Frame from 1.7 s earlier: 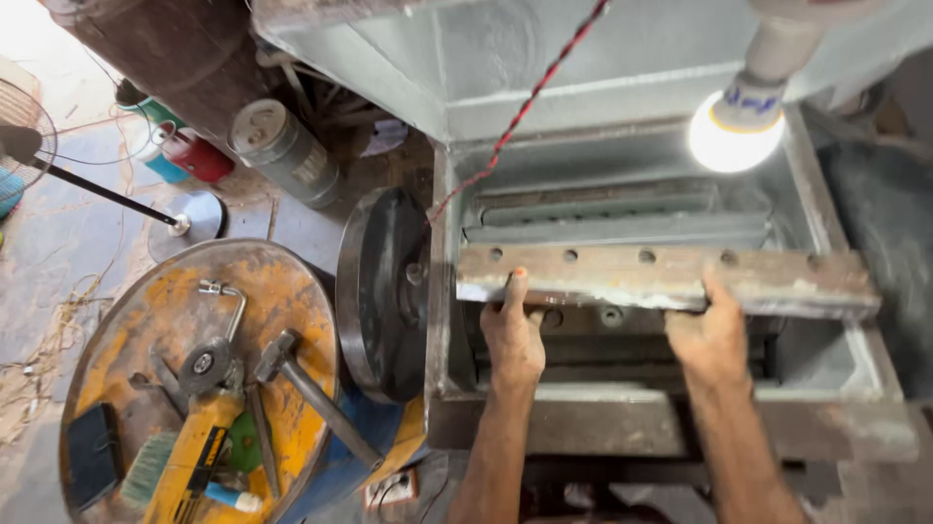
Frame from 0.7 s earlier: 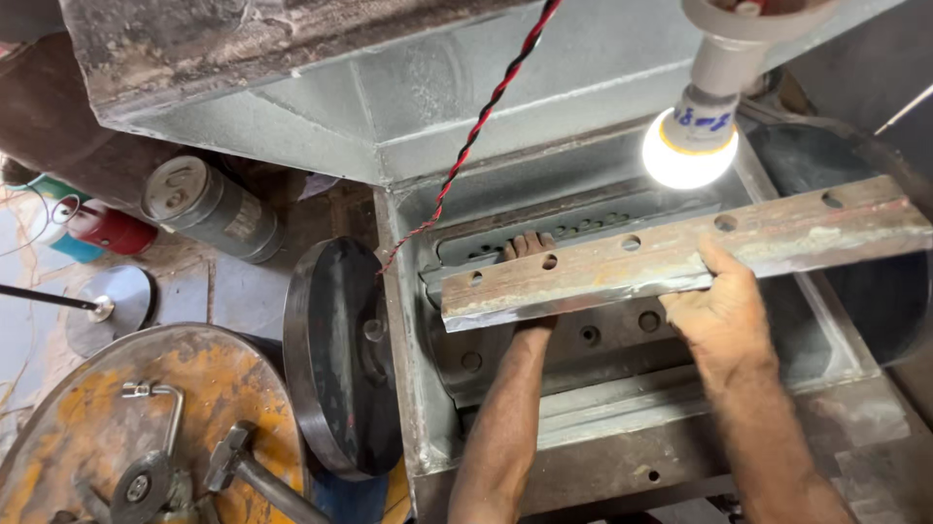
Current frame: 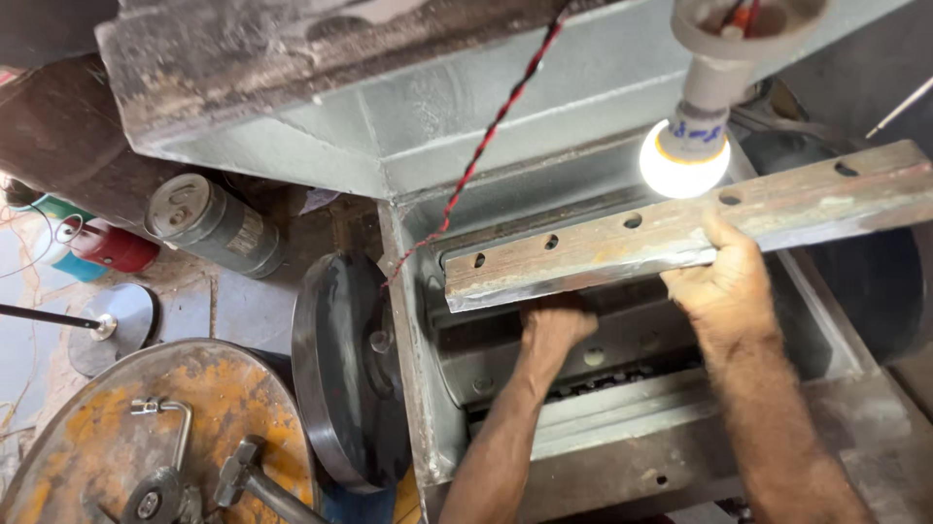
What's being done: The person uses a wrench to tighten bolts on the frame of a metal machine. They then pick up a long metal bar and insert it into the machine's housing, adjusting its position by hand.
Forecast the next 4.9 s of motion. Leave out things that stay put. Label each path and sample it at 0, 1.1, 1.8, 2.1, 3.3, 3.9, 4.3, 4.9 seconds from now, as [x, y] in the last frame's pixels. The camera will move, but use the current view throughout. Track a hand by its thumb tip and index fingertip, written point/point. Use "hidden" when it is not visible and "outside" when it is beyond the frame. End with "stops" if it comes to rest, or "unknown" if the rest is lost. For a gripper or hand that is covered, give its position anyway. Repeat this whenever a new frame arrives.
metal blade bar with bolt holes: [678, 233] [596, 251] [569, 243] [560, 230] stops
grey machine rotor: [598, 327] [611, 331] [604, 313] [604, 313] [604, 313] [604, 313] [604, 306] [596, 312]
left hand: [568, 308]/[567, 313] [584, 358]/[573, 335] [493, 255]/[501, 260] [482, 233]/[491, 235] [485, 226]/[490, 225] [515, 246]/[500, 229] [488, 235]/[495, 234] [483, 237]/[492, 232]
right hand: [702, 214]/[682, 194] [623, 225]/[610, 224] [590, 218]/[580, 220] [579, 211]/[575, 209] [586, 206]/[578, 201] [582, 215]/[582, 214] [593, 322]/[564, 268] [609, 323]/[576, 298]

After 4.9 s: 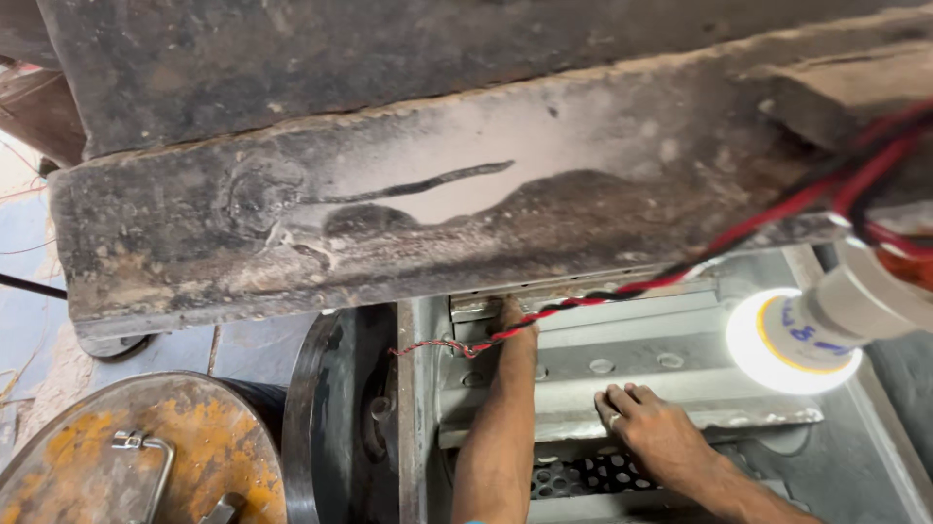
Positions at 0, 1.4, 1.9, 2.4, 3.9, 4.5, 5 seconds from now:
metal blade bar with bolt holes: [586, 291] [582, 316] [584, 306] [567, 319] [572, 303] [581, 302] [606, 300]
grey machine rotor: [620, 400] [609, 402] [610, 400] [606, 403] [606, 403] [606, 403] [604, 379]
left hand: [509, 284]/[519, 278] [530, 295]/[517, 304] [526, 299]/[514, 308] [523, 301]/[511, 310] [520, 302]/[511, 308] [530, 298]/[519, 298] [633, 336]/[625, 320]
right hand: [635, 431]/[601, 394] [617, 427]/[608, 387] [608, 428]/[600, 373] [635, 306]/[630, 299] [645, 291]/[637, 289] [664, 295]/[661, 302] [645, 352]/[652, 349]

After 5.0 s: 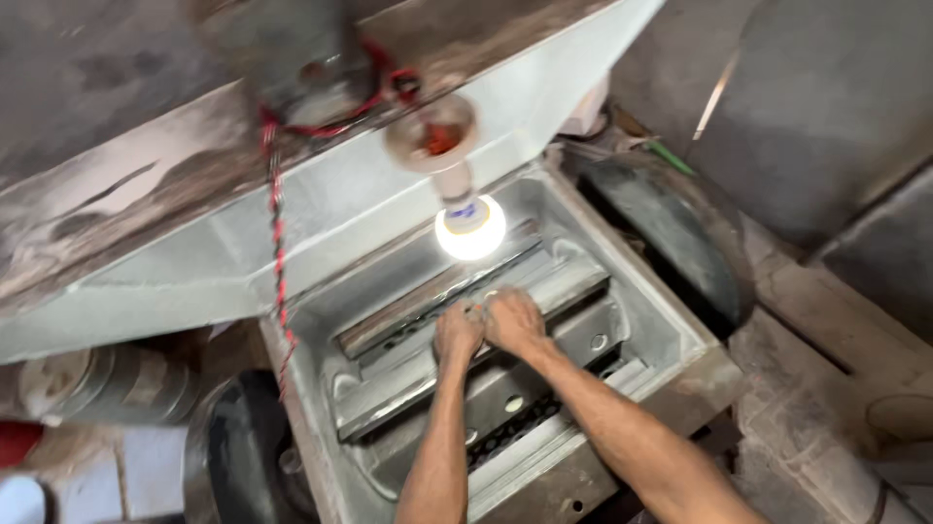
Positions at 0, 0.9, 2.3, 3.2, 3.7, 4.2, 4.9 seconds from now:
left hand: [481, 305]/[473, 297] [478, 303]/[477, 294] [476, 304]/[479, 300] [450, 339]/[450, 339] [453, 342]/[450, 334] [454, 347]/[449, 335] [448, 350]/[444, 339]

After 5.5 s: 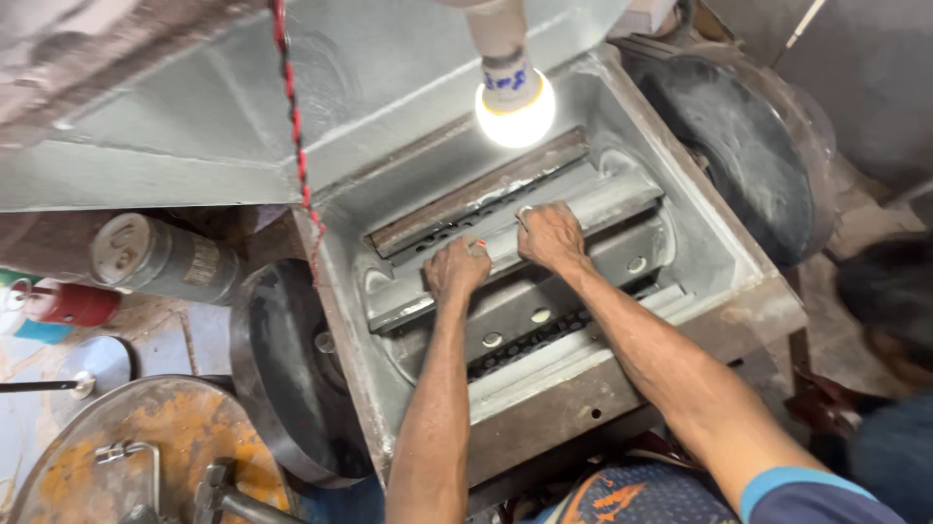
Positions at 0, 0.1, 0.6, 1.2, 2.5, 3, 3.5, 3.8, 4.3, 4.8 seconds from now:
grey machine rotor: [518, 262] [517, 262] [509, 257] [547, 293] stops
rusty long metal blade bar: hidden hidden [909, 339] hidden outside [835, 349] [724, 338] [706, 379] [687, 405] [679, 412]
left hand: [477, 254]/[468, 247] [477, 253]/[470, 244] [473, 247]/[473, 232] [512, 258]/[547, 227] [799, 469]/[800, 411] [665, 429]/[638, 382] [575, 482]/[540, 413] [535, 499]/[519, 445] outside/[508, 466] outside/[511, 465]
right hand: [528, 225]/[528, 227] [526, 225]/[524, 222] [568, 224]/[555, 215] [607, 257]/[607, 240] outside outside [787, 271]/[733, 293] [750, 332]/[699, 336] [711, 376]/[693, 391] [718, 381]/[706, 430]

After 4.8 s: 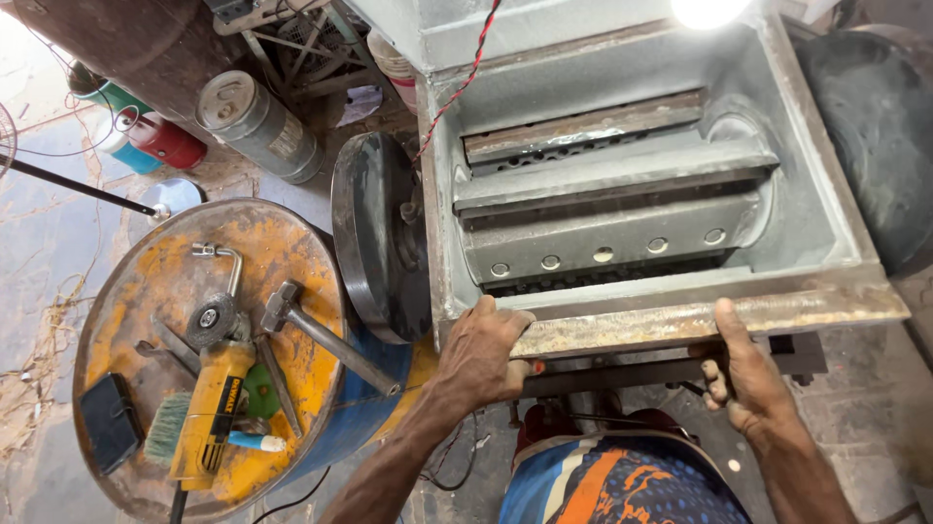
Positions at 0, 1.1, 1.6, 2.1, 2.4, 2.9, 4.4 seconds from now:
rusty long metal blade bar: [685, 322] [618, 316] [552, 331] hidden hidden hidden [647, 309]
knife: [178, 348] [178, 348] [178, 348] [208, 338] [229, 311] [63, 297] [762, 300]
left hand: [515, 368]/[524, 323] [569, 352]/[554, 302] [503, 377]/[470, 339] [458, 380]/[429, 344] [435, 383]/[409, 347] [479, 377]/[455, 340] [564, 335]/[556, 298]
right hand: [728, 307]/[700, 353] [663, 315]/[650, 335] [475, 339]/[494, 338] [216, 338]/[220, 320] [229, 324]/[246, 305] [27, 264]/[45, 263] [812, 323]/[828, 330]

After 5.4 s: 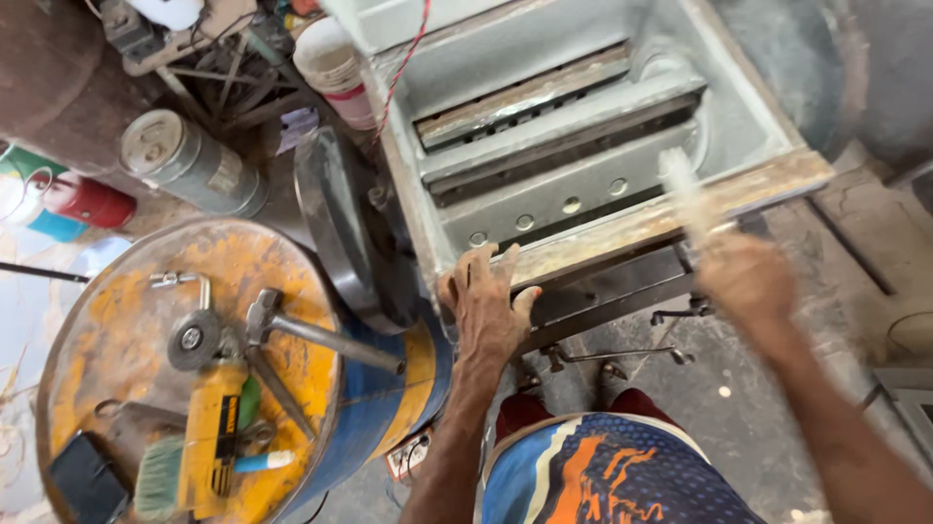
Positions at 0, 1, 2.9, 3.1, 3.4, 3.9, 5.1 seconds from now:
rusty long metal blade bar: [641, 229] [615, 231] [609, 218] [609, 228] [614, 229] [638, 214] [650, 231]
knife: [692, 211] [572, 264] [477, 295] [728, 201] [535, 278] [517, 277] [446, 330]
left hand: [537, 294]/[510, 246] [411, 296]/[422, 251] [403, 294]/[419, 252] [403, 295]/[419, 256] [403, 292]/[414, 252] [475, 281]/[435, 252] [459, 362]/[425, 338]
right hand: [675, 255]/[693, 270] [596, 304]/[604, 302] [551, 335]/[541, 309] [692, 272]/[696, 262] [615, 300]/[611, 294] [600, 322]/[591, 298] [515, 355]/[514, 360]

